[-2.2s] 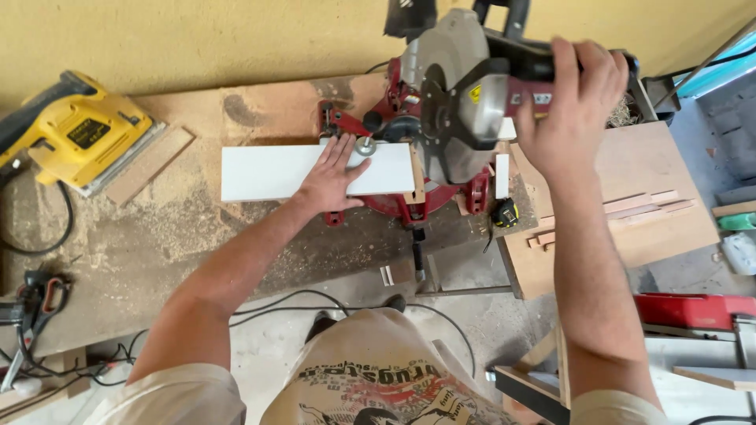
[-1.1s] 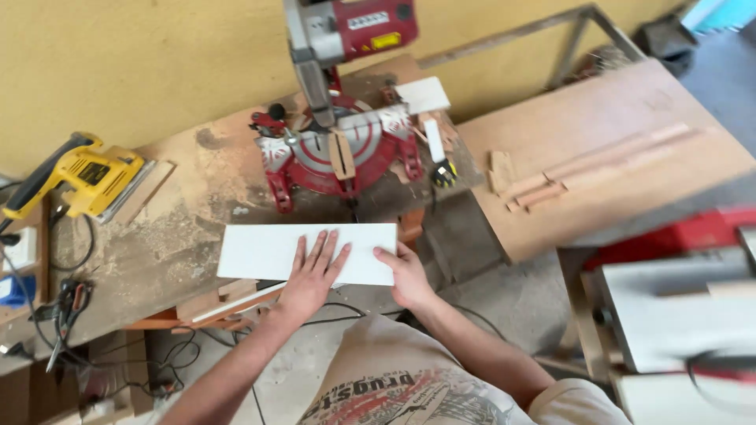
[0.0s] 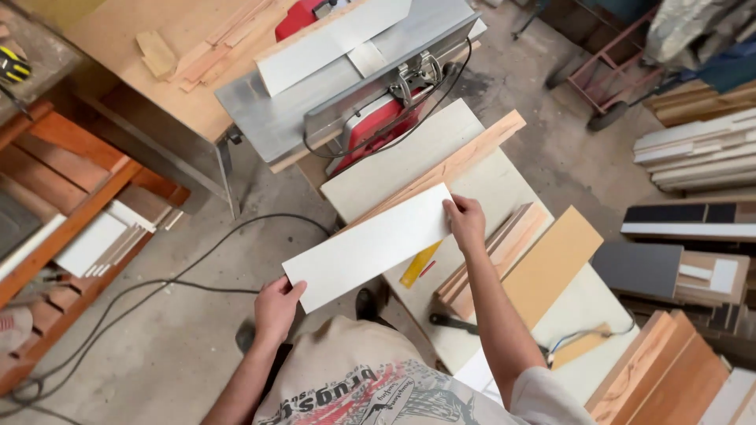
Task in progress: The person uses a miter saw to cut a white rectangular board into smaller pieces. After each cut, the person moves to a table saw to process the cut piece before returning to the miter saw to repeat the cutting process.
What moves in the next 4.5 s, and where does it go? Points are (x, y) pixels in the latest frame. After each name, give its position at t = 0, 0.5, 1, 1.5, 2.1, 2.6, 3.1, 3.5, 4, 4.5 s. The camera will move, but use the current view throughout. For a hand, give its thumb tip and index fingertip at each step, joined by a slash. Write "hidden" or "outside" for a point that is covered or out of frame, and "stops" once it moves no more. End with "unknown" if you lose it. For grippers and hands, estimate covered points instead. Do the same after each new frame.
white rectangular board: (370, 247) (387, 232) (388, 229) (389, 229) (387, 230) (386, 229) (387, 228) (378, 231) (229, 246) (121, 183)
left hand: (305, 283)/(291, 278) (330, 269)/(318, 268) (327, 267)/(317, 267) (325, 263)/(312, 262) (322, 267)/(312, 268) (323, 265)/(312, 269) (324, 264)/(313, 267) (308, 267)/(288, 265) (128, 289)/(136, 288) outside
right hand: (441, 200)/(447, 197) (441, 186)/(447, 181) (440, 185)/(448, 182) (440, 186)/(447, 182) (442, 185)/(448, 183) (440, 185)/(447, 182) (440, 183)/(446, 182) (444, 176)/(448, 166) (312, 177)/(308, 170) (215, 151)/(221, 149)

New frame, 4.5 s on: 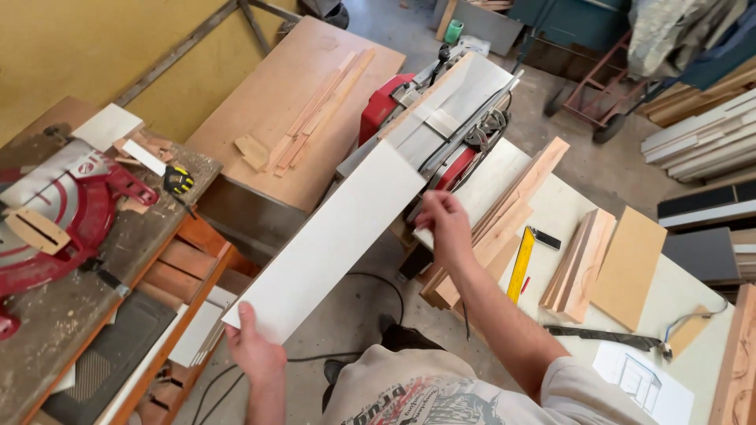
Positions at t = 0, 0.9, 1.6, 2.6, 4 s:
white rectangular board: (325, 242) (453, 126) (449, 119) (444, 119) (451, 118)
left hand: (242, 304)/(244, 302) (391, 191)/(391, 183) (404, 173)/(395, 170) (400, 178)/(389, 166) (475, 277)/(461, 245)
right hand: (426, 197)/(421, 197) (471, 104)/(475, 109) (452, 94)/(463, 100) (452, 102)/(467, 104) (575, 257)/(615, 258)

